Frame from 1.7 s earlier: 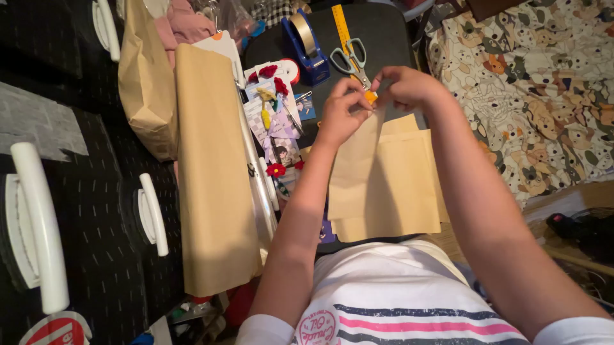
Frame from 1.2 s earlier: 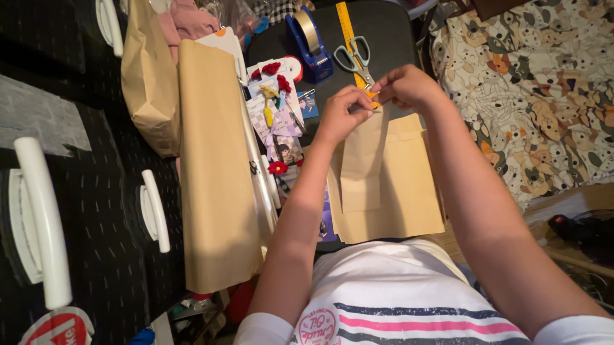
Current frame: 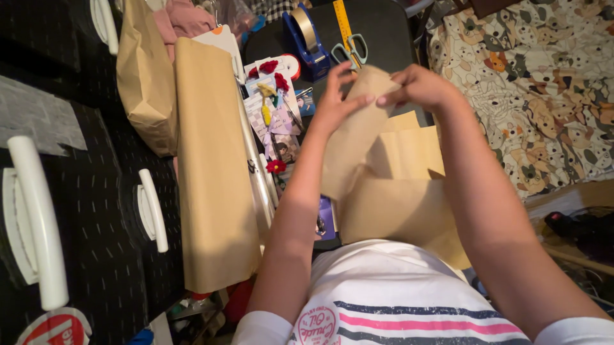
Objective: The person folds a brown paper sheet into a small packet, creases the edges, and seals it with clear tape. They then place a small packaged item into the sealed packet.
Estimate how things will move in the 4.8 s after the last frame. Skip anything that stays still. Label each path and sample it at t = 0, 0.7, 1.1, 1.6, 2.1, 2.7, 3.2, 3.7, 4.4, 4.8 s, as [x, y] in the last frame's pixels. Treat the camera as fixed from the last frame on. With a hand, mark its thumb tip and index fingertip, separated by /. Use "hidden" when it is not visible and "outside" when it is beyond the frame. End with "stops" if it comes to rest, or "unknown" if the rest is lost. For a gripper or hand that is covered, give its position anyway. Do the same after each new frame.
small brown paper packet: [355, 129] [340, 125] [337, 119] [295, 102] [327, 117] [366, 94] [372, 102] [368, 109] [358, 101] [379, 94]
orange utility knife: hidden [369, 98] [369, 98] [359, 101] [362, 99] [391, 167] stops
brown paper sheet: [398, 213] [398, 213] [404, 192] [394, 191] stops
brown paper sheet: [408, 153] [393, 161] [381, 217] stops
left hand: [368, 101]/[349, 67] [350, 105]/[325, 87] [344, 103]/[319, 90] [300, 90]/[270, 80] [310, 89]/[295, 78] [378, 118]/[358, 75] [372, 122]/[362, 88] [362, 91]/[360, 89] [356, 65]/[349, 68] [359, 78]/[333, 49]
right hand: [382, 104]/[384, 102] [376, 155]/[372, 148] [383, 165]/[361, 156] [363, 96]/[357, 89] [385, 103]/[387, 93] [387, 108]/[384, 84] [385, 112]/[385, 99] [386, 85]/[388, 79] [377, 85]/[391, 47] [387, 88]/[381, 71]

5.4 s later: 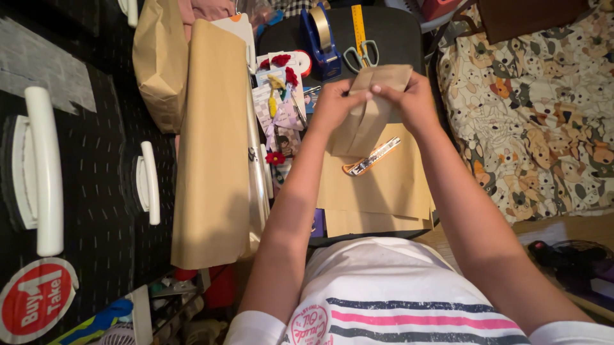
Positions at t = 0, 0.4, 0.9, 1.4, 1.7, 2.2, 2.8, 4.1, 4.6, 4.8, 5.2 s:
small brown paper packet: [368, 110] [363, 111] [367, 112] [367, 119] [366, 131] [368, 130] [370, 130] [372, 125] [374, 130] [369, 130] [362, 135]
left hand: [368, 96]/[366, 89] [354, 84]/[357, 76] [371, 92]/[367, 82] [368, 88]/[368, 82] [359, 91]/[359, 86] [353, 89]/[360, 80] [363, 90]/[364, 81] [368, 82]/[367, 81] [358, 85]/[359, 88] [357, 89]/[357, 89] [358, 98]/[359, 90]
right hand: [376, 89]/[381, 75] [379, 84]/[388, 69] [379, 71]/[392, 68] [383, 79]/[385, 78] [377, 89]/[378, 84] [379, 85]/[377, 79] [383, 85]/[381, 77] [384, 79]/[386, 77] [383, 85]/[383, 85] [382, 86]/[381, 84] [380, 93]/[379, 87]

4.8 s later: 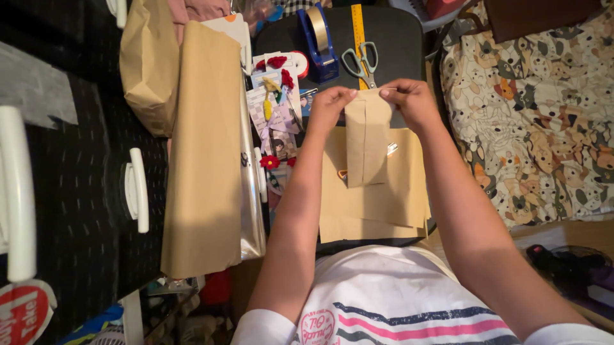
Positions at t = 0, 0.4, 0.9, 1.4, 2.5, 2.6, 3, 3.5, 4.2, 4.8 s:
small brown paper packet: [367, 138] [360, 143] [361, 147] [354, 144] [359, 132] [360, 133] [364, 144] [360, 143] [357, 147] [347, 149]
left hand: [356, 95]/[356, 95] [356, 105]/[358, 97] [358, 107]/[356, 98] [344, 99]/[336, 103] [348, 84]/[344, 84] [348, 86]/[343, 86] [348, 98]/[345, 98] [346, 98]/[345, 98] [352, 103]/[357, 103] [345, 119]/[347, 103]
right hand: [382, 93]/[381, 91] [380, 100]/[379, 93] [373, 100]/[375, 95] [364, 98]/[365, 96] [351, 54]/[351, 56] [354, 56]/[352, 57] [359, 73]/[357, 71] [362, 76]/[358, 75] [358, 109]/[358, 88] [351, 118]/[364, 102]

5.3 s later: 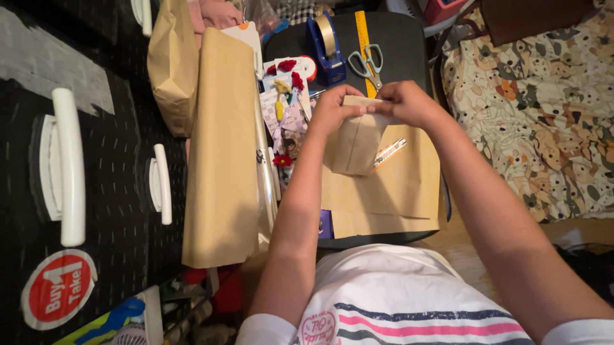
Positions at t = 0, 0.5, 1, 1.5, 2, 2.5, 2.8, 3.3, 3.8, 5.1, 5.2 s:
small brown paper packet: [361, 136] [379, 70] [371, 86] [372, 92] [370, 102] [348, 142] [350, 144] [371, 116] [421, 51] [412, 69] [412, 69]
orange utility knife: [389, 152] [389, 152] [389, 152] [389, 152] [389, 152] [382, 161] [382, 159] [419, 81] [452, 43] [365, 81] [365, 81]
brown paper sheet: [384, 187] [384, 187] [384, 187] [384, 187] [384, 187] [384, 187] [384, 187] [384, 187] [384, 187] [372, 192] [372, 196]
left hand: [363, 110]/[361, 98] [392, 115]/[358, 62] [348, 62]/[355, 63] [336, 56]/[337, 58] [336, 75]/[334, 75] [347, 135]/[335, 119] [348, 135]/[330, 122] [367, 105]/[353, 101] [412, 44]/[397, 34] [349, 157]/[348, 144] [348, 163]/[348, 150]
right hand: [373, 110]/[381, 107] [388, 75]/[387, 81] [378, 124]/[377, 96] [383, 155]/[380, 138] [383, 161]/[377, 148] [397, 140]/[393, 133] [393, 149]/[386, 143] [413, 98]/[426, 97] [428, 71]/[451, 67] [399, 162]/[393, 150] [403, 165]/[396, 156]

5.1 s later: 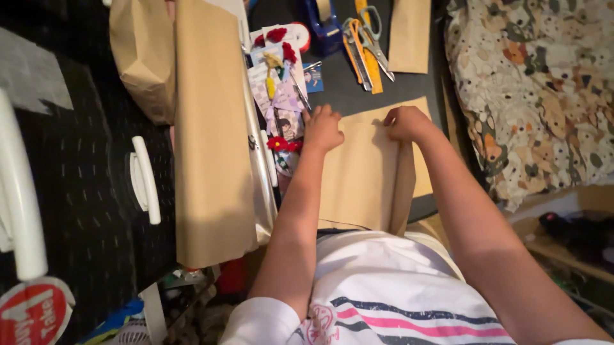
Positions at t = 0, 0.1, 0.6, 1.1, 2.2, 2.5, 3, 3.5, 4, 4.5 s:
brown paper sheet: [363, 171] [363, 173] [379, 162] [377, 139] [375, 145] [381, 145] [377, 149] [398, 123] [382, 119] [376, 126]
brown paper sheet: [421, 172] [421, 172] [421, 172] [432, 155] [334, 93] [334, 93] [334, 93] [344, 164] [432, 165] [374, 167]
left hand: [339, 134]/[338, 119] [338, 140]/[338, 126] [348, 123]/[351, 117] [351, 92]/[352, 83] [379, 90]/[381, 81] [381, 93]/[389, 81] [358, 110]/[358, 106] [360, 99]/[361, 79] [323, 119]/[314, 98] [341, 159]/[339, 137]
right hand: [392, 137]/[387, 124] [396, 141]/[390, 130] [411, 115]/[410, 110] [408, 108]/[425, 82] [406, 89]/[409, 95] [404, 110]/[412, 100] [422, 114]/[430, 104] [449, 101]/[453, 94] [431, 124]/[462, 101] [377, 181]/[371, 142]

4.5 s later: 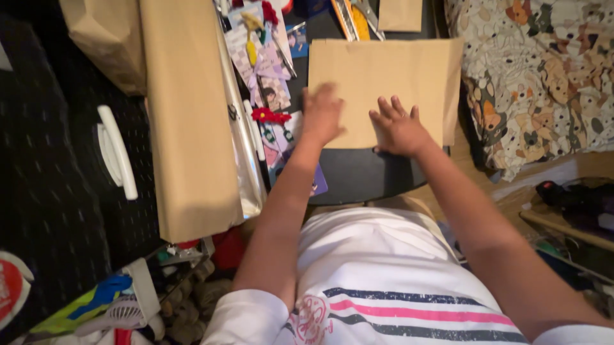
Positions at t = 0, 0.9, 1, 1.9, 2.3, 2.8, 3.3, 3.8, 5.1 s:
brown paper sheet: [377, 94] [384, 91] [385, 88] [385, 81] [378, 105] [377, 104] [377, 113] [378, 113] [381, 117]
left hand: [340, 131]/[337, 107] [331, 123]/[332, 119] [330, 110]/[326, 105] [349, 68]/[357, 50] [350, 70]/[352, 60] [352, 73]/[353, 54] [343, 66]/[344, 66] [338, 86]/[339, 84] [331, 88]/[325, 81]
right hand: [378, 153]/[372, 112] [419, 129]/[414, 118] [419, 122]/[422, 111] [409, 74]/[409, 55] [394, 63]/[387, 57] [395, 66]/[391, 59] [394, 71]/[386, 65] [389, 74]/[383, 69] [370, 78]/[363, 69]

